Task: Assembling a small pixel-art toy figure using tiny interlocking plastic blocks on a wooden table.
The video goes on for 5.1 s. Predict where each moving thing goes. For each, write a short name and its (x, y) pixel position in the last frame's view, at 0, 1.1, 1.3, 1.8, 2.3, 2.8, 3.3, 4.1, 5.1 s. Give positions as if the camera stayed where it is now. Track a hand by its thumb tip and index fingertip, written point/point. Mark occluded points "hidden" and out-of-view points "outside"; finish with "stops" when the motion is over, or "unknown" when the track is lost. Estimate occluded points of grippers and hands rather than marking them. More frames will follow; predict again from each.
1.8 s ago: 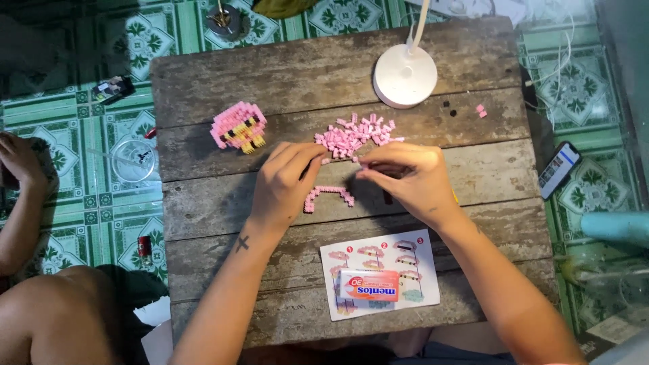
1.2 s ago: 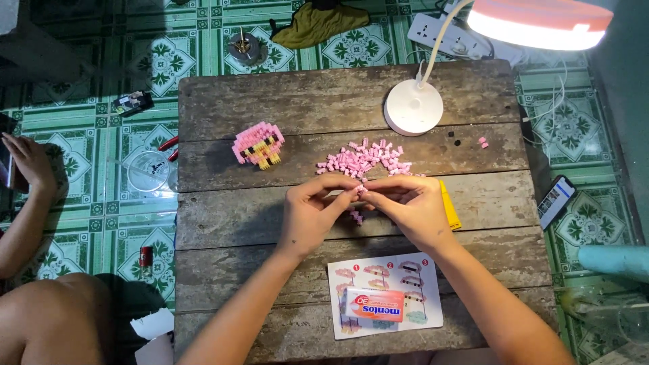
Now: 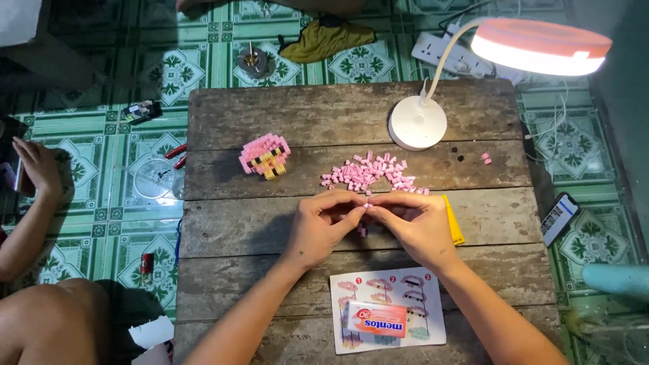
pink block arch: (363, 215) (355, 229) (360, 232) (349, 222) (357, 224) (357, 222) (358, 222) (346, 218) (348, 222)
left hand: (364, 209)/(366, 199) (357, 229)/(361, 223) (358, 234)/(357, 225) (362, 220)/(364, 205) (365, 212)/(364, 198) (365, 212)/(363, 199) (365, 211)/(363, 199) (362, 215)/(365, 205) (343, 232)/(339, 218)
right hand: (368, 210)/(368, 200) (400, 180)/(404, 169) (405, 175)/(409, 164) (384, 195)/(386, 186) (370, 215)/(368, 204) (373, 211)/(369, 199) (373, 209)/(370, 198) (400, 195)/(398, 190) (395, 223)/(388, 219)

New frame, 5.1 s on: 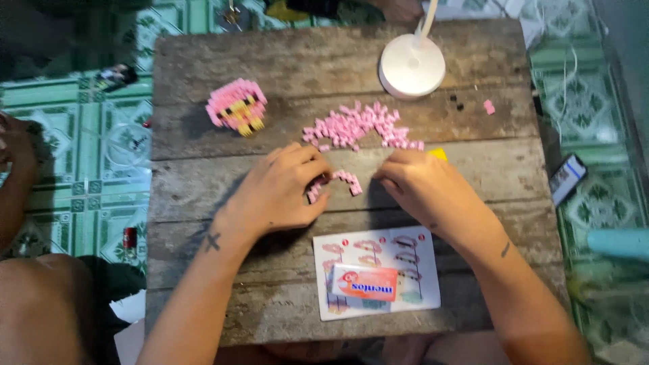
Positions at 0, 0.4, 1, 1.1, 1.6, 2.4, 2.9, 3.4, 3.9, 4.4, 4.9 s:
pink and yellow block figure: (237, 106) (237, 106) (237, 106) (237, 106) (237, 106) (237, 106) (237, 106) (237, 106) (238, 106) (265, 118) (345, 185)
pink block arch: (335, 181) (352, 183) (331, 185) (331, 184) (330, 185) (342, 180) (361, 184) (362, 185) (335, 177) (341, 165) (344, 153)
dark brown block strip: hidden hidden hidden hidden (333, 207) (343, 197) (341, 196) (340, 194) (338, 192) (344, 183) (347, 170)
left hand: (329, 193)/(324, 177) (332, 200)/(339, 186) (323, 205)/(330, 179) (324, 204)/(330, 179) (325, 205)/(330, 179) (330, 205)/(330, 178) (351, 201)/(350, 199) (354, 201)/(349, 203) (254, 124)/(223, 67) (277, 128)/(260, 96) (338, 197)/(339, 133)
right hand: (387, 183)/(380, 179) (390, 188)/(382, 179) (350, 199)/(347, 196) (346, 202)/(343, 197) (347, 203)/(342, 198) (366, 188)/(363, 184) (377, 176)/(372, 174) (373, 188)/(365, 178) (367, 199)/(356, 179) (370, 189)/(366, 178) (371, 172)/(374, 166)

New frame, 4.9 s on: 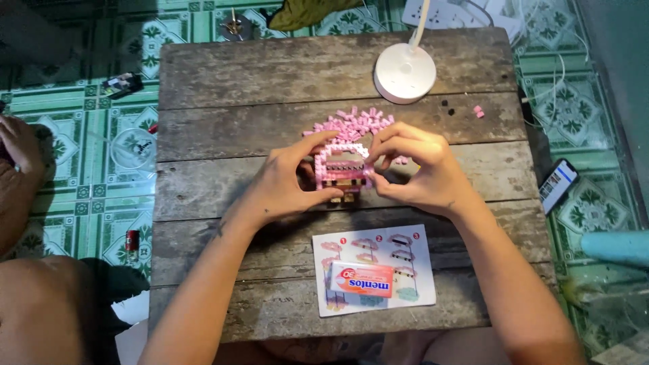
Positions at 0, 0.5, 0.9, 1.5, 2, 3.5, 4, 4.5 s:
pink and yellow block figure: (343, 184) (342, 183) (345, 182) (345, 164) (335, 157) (344, 145) (340, 149) (341, 151)
pink block arch: (342, 151) (341, 164) (344, 165) (344, 154) (333, 166) (344, 156) (340, 160) (342, 162)
dark brown block strip: (344, 167) (342, 180) (345, 181) hidden hidden (347, 163) (344, 167) (346, 169)
left hand: (336, 195)/(336, 134) (323, 190)/(332, 162) (326, 189)/(332, 163) (325, 163)/(332, 147) (344, 172)/(337, 150) (342, 173)/(329, 146) (352, 179)/(330, 124) (348, 177)/(333, 123)
right hand: (367, 170)/(370, 164) (368, 187)/(365, 177) (370, 190)/(371, 180) (368, 176)/(372, 175) (367, 177)/(365, 182) (365, 163)/(366, 143) (362, 164)/(364, 145) (364, 170)/(361, 143)

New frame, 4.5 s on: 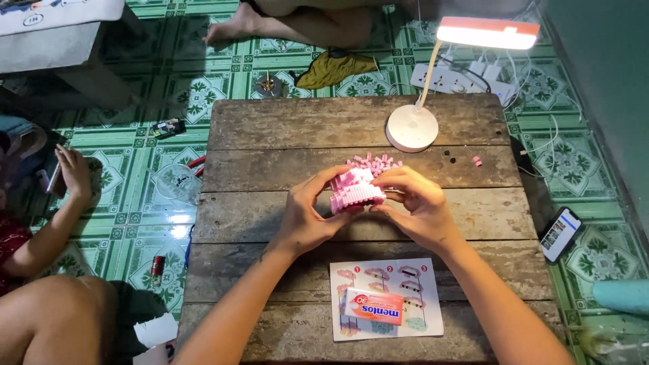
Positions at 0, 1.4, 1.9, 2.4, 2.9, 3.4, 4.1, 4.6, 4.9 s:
pink and yellow block figure: (356, 190) (350, 194) (357, 192) (360, 189) (367, 192) (360, 187) (364, 198) (325, 176) (274, 190)
pink block arch: (357, 199) (350, 203) (357, 200) (360, 198) (365, 178) (357, 171) (362, 181) hidden hidden
dark brown block strip: (360, 205) (352, 210) (358, 207) (363, 204) (372, 193) (359, 177) (362, 185) hidden hidden
left hand: (362, 212)/(350, 167) (369, 215)/(356, 174) (368, 214)/(358, 165) (366, 214)/(358, 163) (366, 212)/(361, 168) (349, 196)/(349, 164) (350, 200)/(351, 174) (328, 189)/(317, 158) (273, 203)/(265, 180)
right hand: (375, 206)/(373, 183) (369, 206)/(369, 193) (375, 204)/(372, 181) (380, 199)/(376, 179) (392, 181)/(382, 180) (383, 196)/(383, 165) (368, 206)/(377, 182) (369, 207)/(381, 175) (368, 266)/(357, 234)

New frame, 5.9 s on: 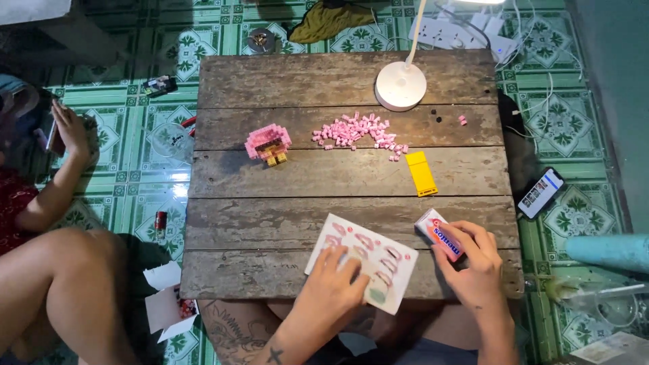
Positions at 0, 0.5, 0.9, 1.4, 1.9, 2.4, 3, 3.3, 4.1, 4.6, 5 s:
paper instruction sheet: (362, 263) (334, 221) (338, 227) (360, 215) stops
pink Mentos tin: (441, 237) (435, 231) (418, 239) (405, 235) (408, 235) (408, 226) stops
small pink block piece: (462, 120) (462, 120) (462, 120) (462, 120) (462, 120) (462, 120) (462, 120) (462, 120) hidden hidden (355, 163)
left hand: (361, 289)/(360, 281) (321, 235)/(294, 217) (320, 235)/(317, 216) (337, 249)/(340, 230) (319, 236)/(323, 221) (325, 161)/(332, 153) (347, 150)/(358, 140) (358, 165)/(364, 160) (344, 160)/(349, 152) stops
right hand: (438, 245)/(443, 227) (431, 240)/(435, 218) (414, 252)/(420, 229) (412, 251)/(404, 228) (407, 254)/(401, 231) (384, 179)/(383, 168) (357, 152)/(355, 149) (404, 133)/(404, 133) (394, 153)/(391, 148) (366, 178)/(364, 173) (358, 168)/(359, 166)

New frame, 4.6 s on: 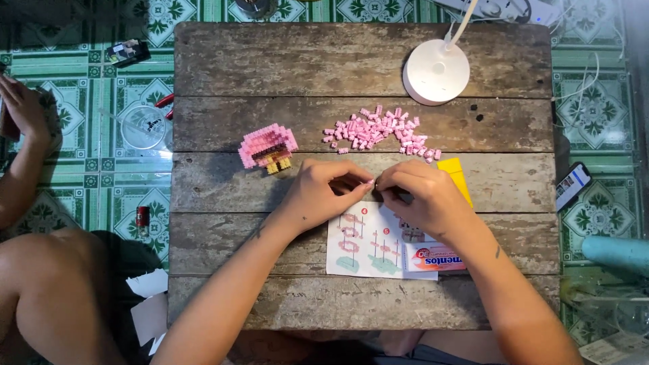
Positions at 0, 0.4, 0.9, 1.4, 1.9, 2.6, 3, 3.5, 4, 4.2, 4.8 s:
left hand: (365, 184)/(372, 175) (366, 184)/(374, 173) (368, 187)/(375, 175) (368, 186)/(374, 176) (368, 187)/(377, 180) (367, 190)/(370, 184) (365, 192)/(366, 189) (361, 186)/(366, 182) stops
right hand: (385, 196)/(383, 192) (379, 191)/(381, 189) (381, 188)/(382, 190) (379, 188)/(381, 188) (380, 192)/(379, 190) (395, 190)/(392, 183) (394, 186)/(390, 186) (389, 189)/(389, 186) (383, 190)/(384, 187) (380, 187)/(382, 185) (383, 186)/(384, 182)

